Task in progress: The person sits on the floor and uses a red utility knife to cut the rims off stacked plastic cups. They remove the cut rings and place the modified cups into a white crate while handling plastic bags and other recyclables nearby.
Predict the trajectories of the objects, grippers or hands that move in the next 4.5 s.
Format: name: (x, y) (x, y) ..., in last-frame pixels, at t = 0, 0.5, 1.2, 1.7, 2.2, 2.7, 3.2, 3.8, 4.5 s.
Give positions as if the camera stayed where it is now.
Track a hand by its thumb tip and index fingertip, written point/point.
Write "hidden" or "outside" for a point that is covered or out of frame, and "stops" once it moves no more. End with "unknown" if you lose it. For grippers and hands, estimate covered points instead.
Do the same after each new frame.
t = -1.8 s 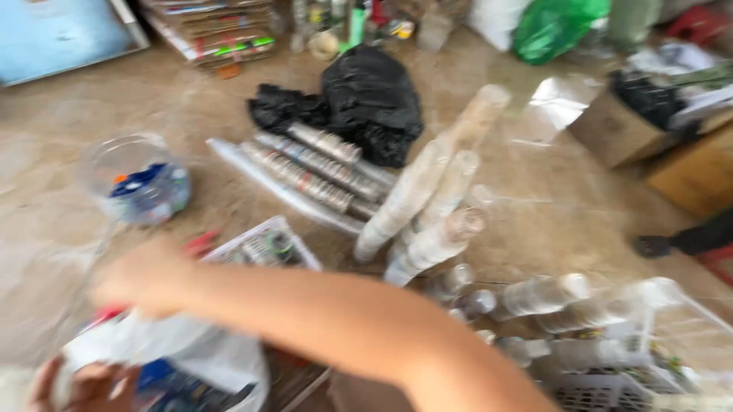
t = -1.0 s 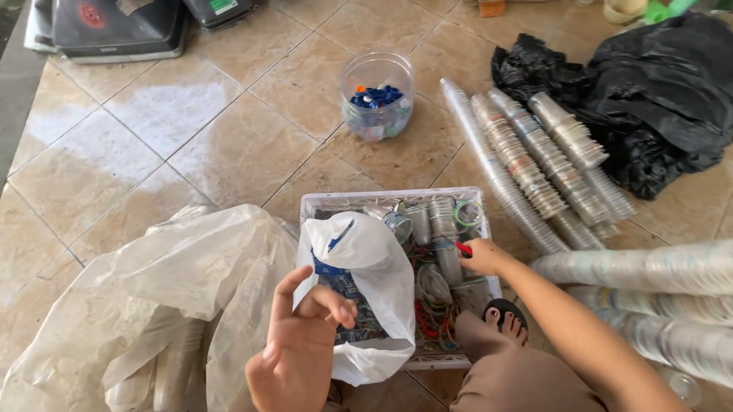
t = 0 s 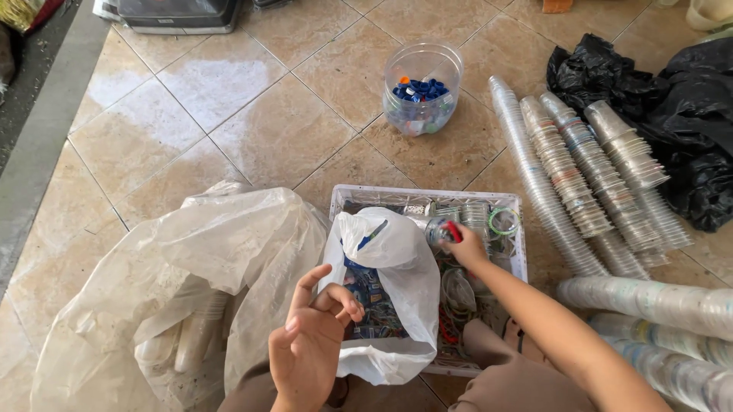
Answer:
red utility knife: (454, 232) (539, 254) (528, 319) (529, 306) (592, 260) (542, 294) (539, 303) (580, 293) (547, 295)
clear plastic cup: (438, 231) (508, 339) outside outside outside outside outside outside outside
short stack of plastic cups: (439, 236) (501, 322) (486, 401) (487, 357) (480, 319) (461, 349) stops
left hand: (296, 319)/(332, 265) (403, 315)/(410, 275) (498, 352)/(477, 288) (501, 337)/(481, 279) (513, 340)/(463, 279) (510, 340)/(469, 260) (497, 317)/(464, 259) (471, 290)/(447, 250) (499, 311)/(513, 302)
right hand: (440, 244)/(442, 228) (518, 272)/(521, 251) (500, 354)/(503, 332) (503, 329)/(512, 321) (552, 276)/(573, 270) (521, 324)/(531, 311) (515, 338)/(525, 320) (534, 286)/(531, 273) (511, 287)/(513, 287)

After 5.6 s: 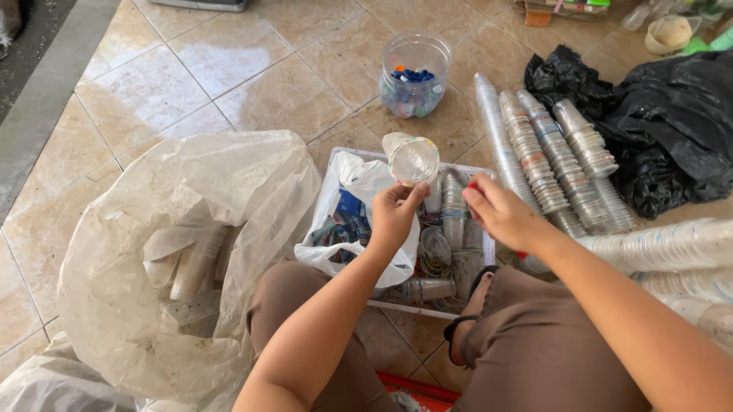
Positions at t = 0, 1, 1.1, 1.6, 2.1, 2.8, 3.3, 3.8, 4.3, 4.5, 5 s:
red utility knife: (474, 189) (503, 183) (489, 185) (470, 176) (461, 175) (454, 184) (502, 164) (501, 180) (482, 195) (487, 195) (488, 204)
clear plastic cup: (411, 159) (449, 184) (448, 189) (437, 181) (433, 185) (429, 193) (483, 168) (474, 193) (452, 213) (451, 214) (448, 223)
left hand: (426, 188)/(427, 194) (451, 212)/(450, 222) (454, 217)/(455, 227) (441, 212)/(444, 217) (436, 206)/(441, 213) (436, 207)/(441, 212) (414, 225)/(414, 231) (377, 216)/(366, 213) (461, 256)/(446, 180) (464, 246)/(447, 182) (464, 249)/(452, 190)
right hand: (467, 189)/(467, 199) (468, 186)/(477, 172) (463, 191)/(472, 180) (466, 181)/(467, 180) (462, 188)/(465, 174) (462, 191)/(454, 165) (507, 164)/(503, 155) (490, 186)/(493, 178) (466, 209)/(463, 203) (462, 210)/(462, 202) (462, 215)/(461, 202)

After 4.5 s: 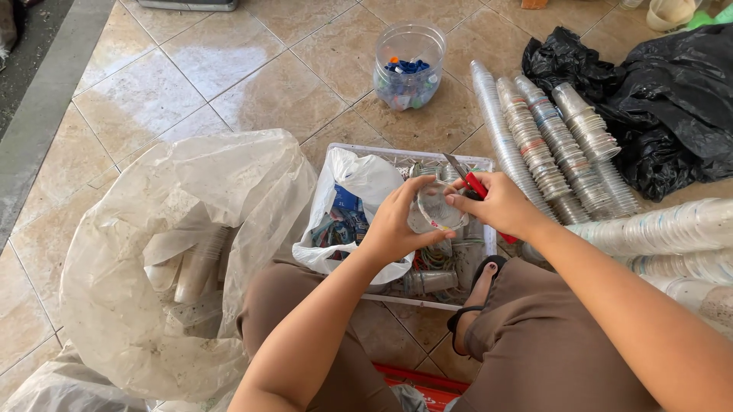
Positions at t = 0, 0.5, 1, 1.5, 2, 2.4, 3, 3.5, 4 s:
red utility knife: (476, 187) (478, 196) (481, 196) (454, 191) (451, 194) (461, 191) (462, 198) stops
clear plastic cup: (441, 206) (438, 215) (419, 200) (407, 189) (408, 193) (410, 197) (410, 198) (413, 201) (415, 203)
left hand: (454, 238)/(434, 174) (453, 241)/(440, 183) (435, 208)/(412, 159) (428, 199)/(394, 151) (429, 201)/(392, 155) (434, 211)/(393, 155) (436, 217)/(393, 156) (434, 219)/(402, 158) (440, 222)/(410, 160)
right hand: (451, 202)/(452, 194) (452, 207)/(451, 194) (474, 165)/(454, 179) (442, 200)/(446, 190) (437, 202)/(439, 188) (444, 195)/(448, 186) (448, 205)/(449, 197) stops

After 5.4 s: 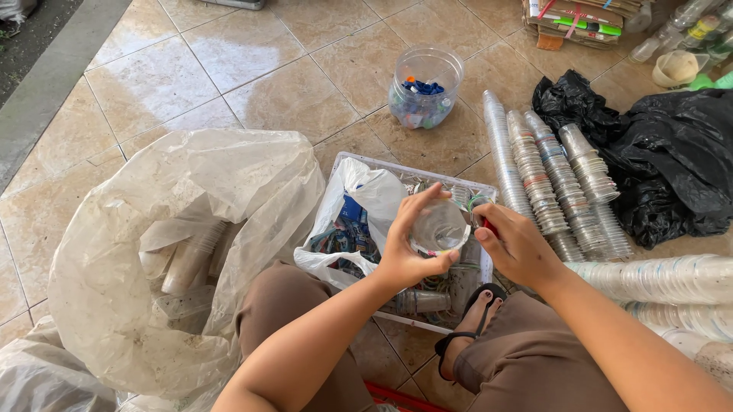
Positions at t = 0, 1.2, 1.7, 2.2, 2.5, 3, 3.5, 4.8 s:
red utility knife: (487, 225) (441, 221) (425, 219) (444, 207) (447, 204) (451, 215) (520, 234) outside
clear plastic cup: (439, 227) (358, 214) (367, 225) (385, 210) (389, 203) (388, 196) (480, 210) outside
left hand: (462, 254)/(438, 181) (381, 233)/(350, 174) (385, 245)/(358, 181) (380, 237)/(355, 180) (368, 215)/(367, 204) (373, 222)/(367, 219) (429, 234)/(428, 228) (422, 238)/(427, 216)
right hand: (479, 228)/(472, 225) (416, 211)/(413, 214) (400, 209)/(393, 203) (414, 207)/(416, 198) (419, 202)/(422, 195) (417, 213)/(423, 201) (520, 183)/(480, 199) outside

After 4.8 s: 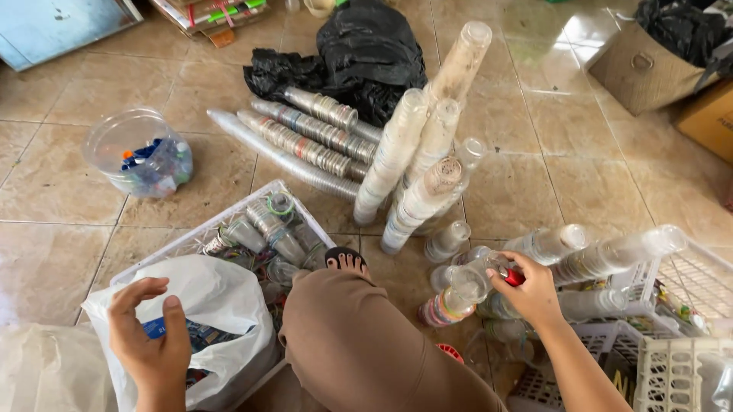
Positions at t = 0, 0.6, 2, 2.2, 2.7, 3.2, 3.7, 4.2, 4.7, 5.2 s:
red utility knife: (512, 276) (540, 170) (463, 182) (466, 182) (464, 185) (459, 186) (457, 187) (455, 192) (463, 195) (434, 208)
clear plastic cup: (473, 280) (491, 161) (439, 173) (440, 175) (435, 183) (429, 184) (434, 187) (434, 190) (436, 190) (447, 182)
left hand: (173, 299)/(148, 284) (188, 298)/(172, 275) (198, 286)/(178, 265) (198, 285)/(180, 264) (204, 288)/(185, 266) (205, 292)/(188, 264) (217, 289)/(204, 261) (218, 289)/(207, 261) (218, 287)/(209, 260) (226, 285)/(218, 259)
right hand: (490, 274)/(500, 255) (516, 155)/(528, 136) (439, 181)/(452, 161) (438, 180)/(455, 161) (443, 177)/(461, 163) (442, 177)/(450, 168) (443, 172)/(449, 177) (442, 177)/(447, 187) (448, 182)/(453, 172) (442, 163)/(426, 171)

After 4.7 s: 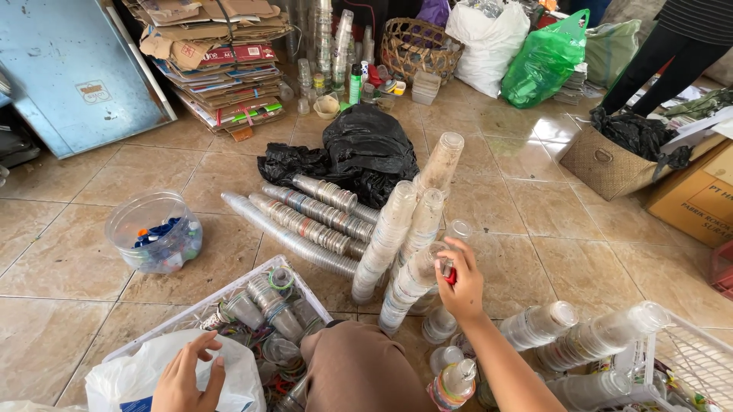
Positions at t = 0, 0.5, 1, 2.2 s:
red utility knife: (450, 275) (423, 286) (391, 284) (259, 257)
left hand: (219, 366)/(214, 337) (227, 364)/(223, 337) (229, 366)/(229, 341) (259, 371)/(260, 352)
right hand: (436, 263)/(440, 255) (427, 247)/(414, 254) (381, 251)/(383, 259) (253, 287)/(270, 284)

